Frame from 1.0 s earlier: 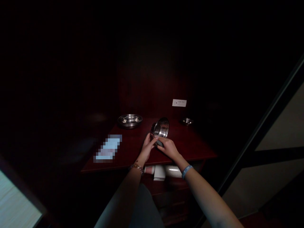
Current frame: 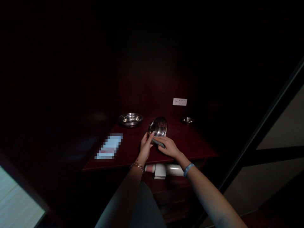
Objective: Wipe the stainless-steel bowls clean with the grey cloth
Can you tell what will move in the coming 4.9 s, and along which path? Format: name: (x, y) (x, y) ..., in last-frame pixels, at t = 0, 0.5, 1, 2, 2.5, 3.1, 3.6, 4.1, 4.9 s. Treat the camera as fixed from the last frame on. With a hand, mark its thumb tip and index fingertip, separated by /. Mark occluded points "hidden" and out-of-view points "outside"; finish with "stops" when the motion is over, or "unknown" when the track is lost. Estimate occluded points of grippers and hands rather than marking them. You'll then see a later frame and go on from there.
grey cloth: (159, 142) (159, 136) (158, 141) (159, 138) (159, 142) (159, 140) (160, 136) (159, 137) (158, 143)
right hand: (159, 147)/(152, 139) (163, 142)/(158, 133) (159, 146)/(154, 137) (161, 145)/(156, 136) (159, 146)/(154, 137) (160, 145)/(155, 137) (165, 143)/(158, 134) (163, 144)/(156, 136) (159, 146)/(152, 139)

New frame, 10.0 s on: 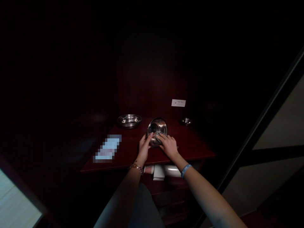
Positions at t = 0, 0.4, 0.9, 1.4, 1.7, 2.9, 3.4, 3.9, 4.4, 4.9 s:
grey cloth: (159, 137) (160, 139) (158, 144) (158, 140) (162, 136) (156, 143) (158, 140) (159, 137) (156, 143) (158, 138)
left hand: (153, 135)/(153, 133) (159, 139)/(155, 134) (155, 137)/(154, 133) (151, 133)/(153, 133) (152, 133)/(155, 132) (149, 134)/(152, 133) stops
right hand: (161, 145)/(157, 136) (161, 144)/(156, 137) (156, 147)/(153, 139) (159, 144)/(155, 139) (162, 142)/(159, 135) (159, 147)/(151, 140) (160, 144)/(155, 140) (161, 142)/(157, 136) (158, 148)/(151, 140) (161, 145)/(155, 137)

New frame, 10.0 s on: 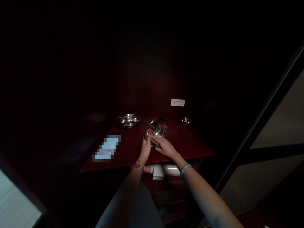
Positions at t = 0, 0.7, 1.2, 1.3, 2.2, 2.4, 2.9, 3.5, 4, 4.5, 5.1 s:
grey cloth: (155, 142) (160, 136) (160, 135) (159, 135) (155, 141) (156, 138) (161, 133) (155, 139) (155, 140) (160, 136) (157, 138)
right hand: (156, 147)/(150, 136) (162, 142)/(158, 133) (163, 142)/(158, 133) (162, 142)/(157, 133) (157, 145)/(151, 139) (159, 144)/(154, 138) (164, 141)/(159, 131) (159, 145)/(153, 137) (158, 145)/(152, 138) (163, 143)/(157, 135) (160, 144)/(154, 135)

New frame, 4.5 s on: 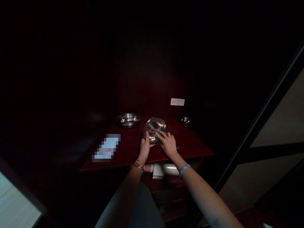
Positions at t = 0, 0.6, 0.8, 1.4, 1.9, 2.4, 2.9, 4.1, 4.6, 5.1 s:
grey cloth: (159, 136) (157, 138) (156, 140) (155, 141) (158, 136) (157, 136) (155, 140) (158, 137) (155, 141) (158, 137)
left hand: (147, 132)/(151, 132) (152, 136)/(150, 132) (152, 135)/(149, 130) stops
right hand: (163, 142)/(156, 134) (160, 143)/(153, 135) (157, 145)/(151, 136) (155, 146)/(150, 138) (159, 142)/(156, 135) (159, 142)/(155, 136) (157, 145)/(151, 138) (159, 143)/(156, 136) (156, 146)/(151, 138) (161, 143)/(156, 135)

